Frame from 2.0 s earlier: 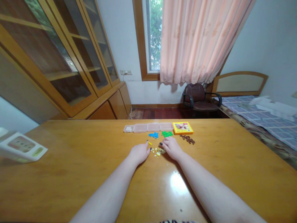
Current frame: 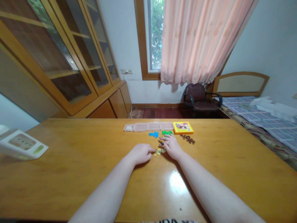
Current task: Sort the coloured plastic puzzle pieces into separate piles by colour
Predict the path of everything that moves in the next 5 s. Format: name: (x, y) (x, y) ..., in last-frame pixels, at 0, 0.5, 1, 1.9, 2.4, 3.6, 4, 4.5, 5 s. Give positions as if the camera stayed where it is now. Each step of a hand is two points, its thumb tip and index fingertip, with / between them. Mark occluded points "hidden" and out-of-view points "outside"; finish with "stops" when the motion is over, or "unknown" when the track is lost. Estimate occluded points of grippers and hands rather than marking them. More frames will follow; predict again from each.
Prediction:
left hand: (150, 154)/(157, 153) (151, 151)/(157, 147) (152, 152)/(158, 149) (152, 156)/(158, 157) (151, 156)/(157, 157) (150, 147)/(154, 146) (150, 148)/(155, 147) (150, 148)/(155, 147) (152, 149)/(158, 147)
right hand: (162, 143)/(158, 146) (161, 144)/(158, 146) (160, 145)/(157, 147) (164, 142)/(160, 146) (164, 141)/(160, 146) (159, 172)/(158, 155) (160, 171)/(159, 156) (160, 172)/(159, 154) (162, 170)/(166, 153)

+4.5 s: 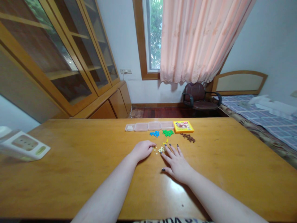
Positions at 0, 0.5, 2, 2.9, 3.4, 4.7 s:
cream puzzle pieces: (161, 150) (161, 150) (148, 146) (139, 137) (140, 135) (140, 134)
left hand: (151, 147)/(156, 146) (154, 148)/(159, 146) (162, 159)/(159, 145) (144, 149)/(138, 139) (144, 144)/(139, 135) (175, 156)/(172, 142)
right hand: (162, 170)/(161, 153) (163, 168)/(167, 152) (170, 149)/(170, 139) unknown

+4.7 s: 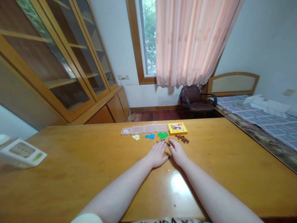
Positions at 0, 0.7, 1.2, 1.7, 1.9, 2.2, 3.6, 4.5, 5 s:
small clear plastic box: (126, 131) (126, 131) (126, 131) (126, 131) (126, 131) (126, 131) (158, 145) (154, 144) (155, 142)
left hand: (170, 157)/(167, 144) (128, 146)/(124, 137) (126, 148)/(119, 140) (131, 145)/(126, 137) (128, 141)/(125, 133) (126, 138)/(127, 129) (157, 151)/(158, 142) (152, 141)/(152, 135) (154, 142)/(154, 137)
right hand: (170, 145)/(168, 139) (167, 146)/(165, 141) (169, 144)/(167, 140) (168, 144)/(167, 140) (170, 144)/(168, 139) (170, 144)/(168, 140) (163, 139)/(163, 145) (156, 146)/(154, 140) (157, 144)/(153, 140)

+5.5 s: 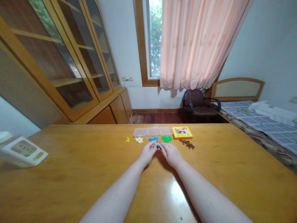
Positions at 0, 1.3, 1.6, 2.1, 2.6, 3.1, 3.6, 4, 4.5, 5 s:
small clear plastic box: (159, 147) (165, 153) (159, 146) (157, 147) stops
left hand: (159, 146)/(158, 140) (160, 157)/(163, 146) (155, 151)/(156, 141) (143, 142)/(141, 137) (135, 146)/(130, 139) (162, 182)/(157, 161) (168, 176)/(165, 156) (152, 148)/(154, 148) (156, 156)/(158, 156) (154, 157)/(155, 157)
right hand: (161, 148)/(158, 145) (169, 139)/(167, 141) (166, 143)/(165, 143) (163, 148)/(162, 147) (163, 148)/(161, 146) (163, 147)/(162, 146) (163, 147)/(163, 146) (163, 147)/(162, 146) stops

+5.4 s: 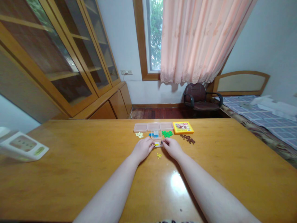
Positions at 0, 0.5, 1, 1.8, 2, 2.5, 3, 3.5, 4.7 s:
yellow puzzle pieces: (159, 155) (159, 155) (159, 155) (159, 155) (159, 155) (159, 155) (159, 155) (159, 155) (158, 141)
left hand: (154, 145)/(154, 145) (155, 152)/(157, 151) (157, 154)/(158, 154) (153, 144)/(154, 144) (154, 145)/(155, 143) (153, 147)/(155, 147) (155, 150)/(157, 150) (157, 156)/(157, 156) (156, 149)/(158, 147)
right hand: (163, 142)/(162, 144) (161, 145)/(162, 147) (164, 154)/(162, 154) (163, 153)/(162, 154) (162, 153)/(161, 153) (162, 153)/(160, 154) (163, 147)/(161, 146) (162, 155)/(161, 157) (165, 140)/(164, 141)

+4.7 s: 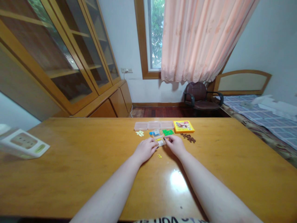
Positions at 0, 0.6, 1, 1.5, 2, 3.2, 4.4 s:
left hand: (157, 148)/(159, 146) (156, 149)/(156, 148) (156, 148)/(156, 148) (156, 148)/(156, 147) (157, 156)/(157, 155) (158, 158)/(159, 158) (158, 151)/(158, 152)
right hand: (165, 139)/(164, 139) (166, 139)/(166, 138) (165, 141)/(164, 132) (166, 139)/(164, 134) (165, 139)/(164, 134) (169, 136)/(167, 134) (165, 158)/(162, 159)

